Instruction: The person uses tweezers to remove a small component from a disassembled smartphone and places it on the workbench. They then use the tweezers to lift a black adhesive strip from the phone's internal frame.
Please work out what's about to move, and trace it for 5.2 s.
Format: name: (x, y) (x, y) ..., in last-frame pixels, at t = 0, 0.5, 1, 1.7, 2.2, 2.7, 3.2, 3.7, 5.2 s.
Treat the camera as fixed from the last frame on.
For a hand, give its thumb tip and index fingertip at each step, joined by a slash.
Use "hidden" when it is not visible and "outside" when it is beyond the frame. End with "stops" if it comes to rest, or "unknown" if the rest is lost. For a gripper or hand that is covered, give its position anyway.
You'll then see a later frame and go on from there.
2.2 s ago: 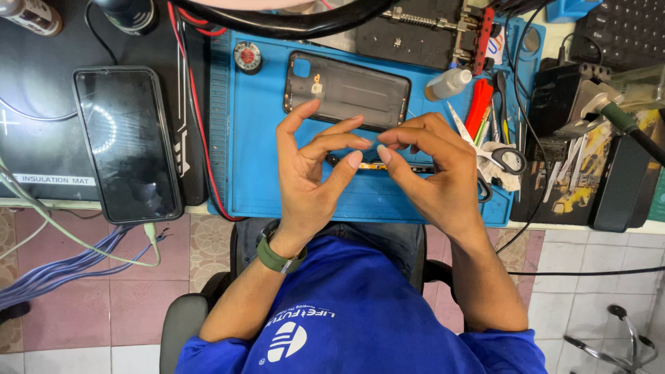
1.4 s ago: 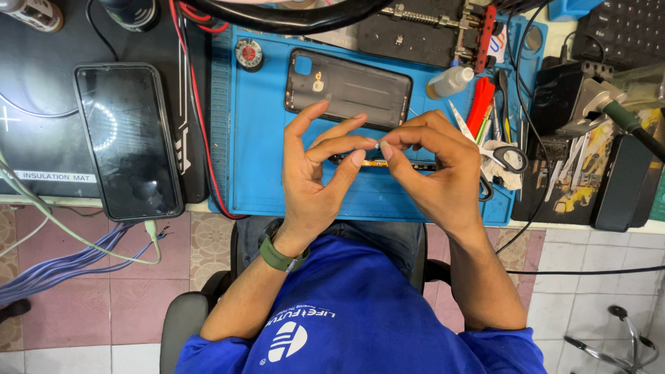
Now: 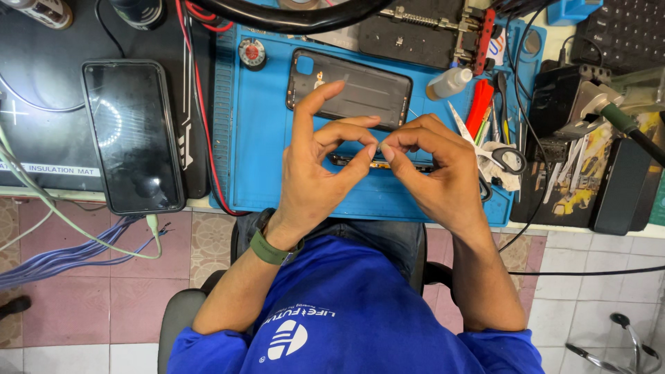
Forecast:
tiny piece of adhesive tape: (378, 144) (392, 137) (392, 134) (385, 134) (396, 147) (397, 144) (393, 150) stops
left hand: (370, 153)/(339, 84) (369, 147)/(318, 101) (384, 146)/(325, 92) (381, 144)/(321, 93) (386, 155)/(337, 93) (387, 153)/(338, 91) (388, 153)/(341, 88) (387, 153)/(342, 94) (390, 155)/(342, 88)
right hand: (387, 153)/(388, 148) (394, 144)/(398, 137) (400, 144)/(402, 132) (400, 151)/(403, 141) (402, 153)/(401, 142) (402, 155)/(406, 137) (396, 158)/(401, 145) (399, 154)/(403, 145) (405, 151)/(405, 146)

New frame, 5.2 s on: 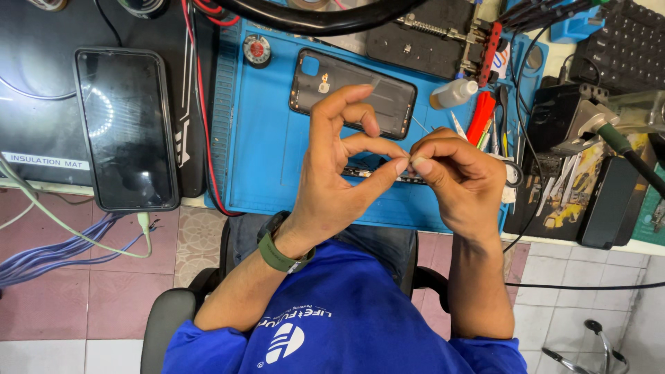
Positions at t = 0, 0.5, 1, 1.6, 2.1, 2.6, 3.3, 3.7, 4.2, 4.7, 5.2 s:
disassembled smartphone: (406, 177) (406, 177) (406, 177) (406, 177) (406, 177) (406, 177) (406, 177) (406, 177) (406, 177) (392, 173) (387, 175)
tiny piece of adhesive tape: (409, 159) (410, 158) (409, 152) (414, 149) (426, 149) (428, 141) (393, 158) (393, 164) (400, 159) (394, 182) (384, 185)
left hand: (403, 165)/(363, 94) (399, 165)/(356, 91) (400, 161)/(359, 91) (406, 155)/(367, 89) (418, 151)/(407, 92) (423, 144)/(424, 106) (379, 164)/(345, 134) (384, 165)/(353, 137) (364, 179)/(329, 141) (370, 175)/(353, 144) (375, 179)/(356, 142)
right hand: (417, 161)/(416, 156) (416, 161)/(419, 158) (429, 145)/(423, 142) (430, 144)/(420, 141) (433, 147)/(421, 143) (435, 145)/(425, 140) (403, 170)/(404, 153) (398, 169)/(400, 161) (403, 163)/(406, 159) (394, 189)/(400, 183) (386, 193)/(392, 186)

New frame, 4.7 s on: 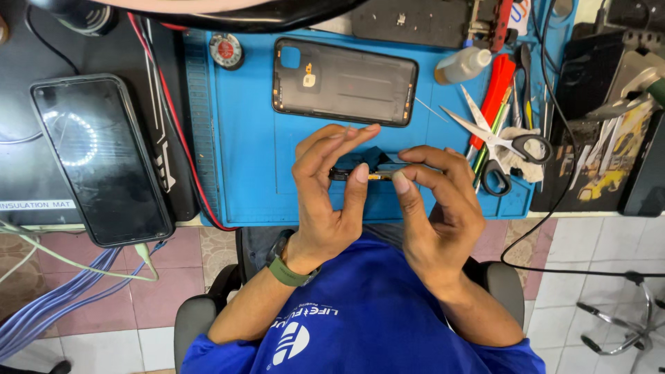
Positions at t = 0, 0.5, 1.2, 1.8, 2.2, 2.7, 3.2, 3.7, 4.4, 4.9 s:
tiny piece of adhesive tape: (395, 171) (384, 175) (382, 174) (381, 173) (378, 175) (381, 175) hidden hidden hidden hidden
right hand: (395, 179)/(402, 171) (387, 183)/(394, 175) (383, 182)/(391, 175) (380, 182)/(388, 175) (381, 184)/(389, 177) (386, 185)/(391, 178) (395, 190)/(407, 172) (389, 188)/(387, 176) (386, 197)/(381, 173) (393, 186)/(389, 172)

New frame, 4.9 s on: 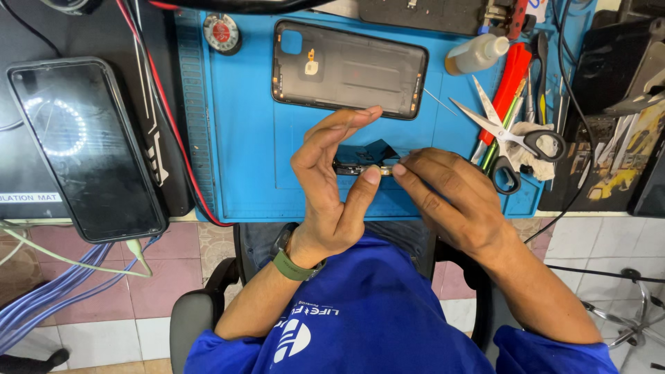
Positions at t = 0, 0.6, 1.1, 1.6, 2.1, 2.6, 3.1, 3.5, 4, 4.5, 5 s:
disassembled smartphone: (392, 163) (392, 161) (392, 168) (388, 168) (387, 167) (392, 167) (394, 166) (397, 170) (402, 175) (397, 188) (391, 200)
left hand: (375, 166)/(344, 130) (385, 163)/(346, 131) (380, 166)/(338, 133) (382, 168)/(334, 133) (384, 166)/(337, 132) (384, 168)/(337, 132) (384, 173)/(336, 136) (384, 174)/(329, 134) (366, 205)/(320, 179) (353, 204)/(293, 174) (358, 211)/(298, 188)
right hand: (403, 180)/(399, 166) (402, 188)/(399, 166) (401, 168)/(402, 156) (393, 166)/(395, 159) (393, 169)/(394, 158) (397, 173)/(393, 159) (409, 198)/(399, 175) (410, 201)/(404, 177) (422, 200)/(421, 184) (411, 158)/(403, 138) (397, 160)/(371, 133)

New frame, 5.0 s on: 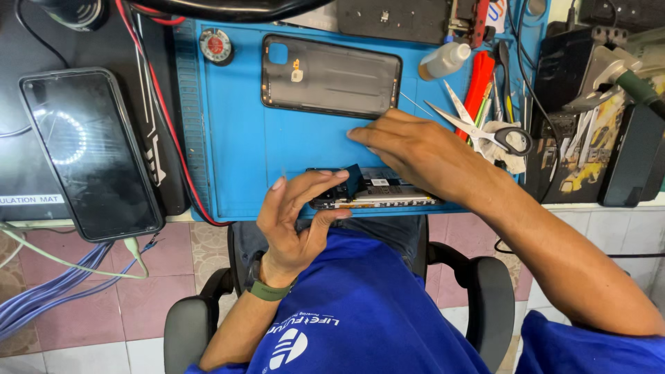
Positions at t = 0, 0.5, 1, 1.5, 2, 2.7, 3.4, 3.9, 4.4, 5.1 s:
disassembled smartphone: (374, 191) (378, 192) (376, 192) (375, 189) (369, 193) (369, 186) (372, 174) (368, 173) stops
left hand: (345, 205)/(286, 180) (345, 203)/(286, 177) (346, 204)/(286, 179) (349, 203)/(283, 178) (350, 212)/(285, 195) (344, 200)/(276, 176) (351, 199)/(284, 171) (352, 198)/(284, 167) (353, 193)/(289, 161) (368, 180)/(314, 134)
right hand: (379, 157)/(354, 133) (382, 151)/(368, 127) (403, 164)/(382, 142) (382, 157)/(375, 141) (400, 162)/(377, 141) (393, 182)/(392, 172) (389, 199)/(377, 184) (393, 186)/(394, 176) (389, 187)/(380, 179) (393, 197)/(375, 179)

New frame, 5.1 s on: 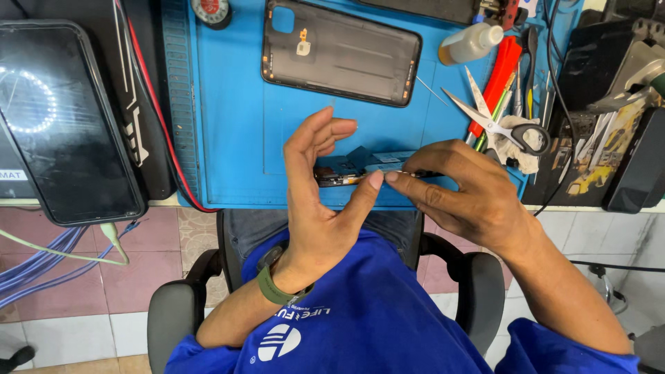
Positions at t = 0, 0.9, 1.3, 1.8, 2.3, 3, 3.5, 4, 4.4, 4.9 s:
disassembled smartphone: (379, 166) (392, 170) (391, 172) (389, 171) (389, 169) (387, 170) (395, 173) (397, 174) (398, 171) (408, 173)
metal tweezers: hidden (551, 112) (551, 112) (551, 112) (551, 112) (551, 112) (551, 112) (551, 112) (551, 112) (608, 182)
left hand: (380, 175)/(325, 120) (385, 174)/(338, 124) (384, 176)/(342, 121) (383, 178)/(349, 111) (382, 176)/(346, 111) (381, 183)/(341, 109) (378, 184)/(341, 112) (378, 181)/(342, 112) (376, 177)/(341, 109) (388, 183)/(353, 111)
right hand: (404, 195)/(388, 175) (397, 192)/(402, 178) (399, 197)/(395, 182) (399, 197)/(392, 182) (398, 191)/(394, 179) (398, 190)/(393, 180) (500, 145)/(509, 135) (610, 130)/(618, 120) (544, 152)/(550, 151) (641, 217)/(642, 217)

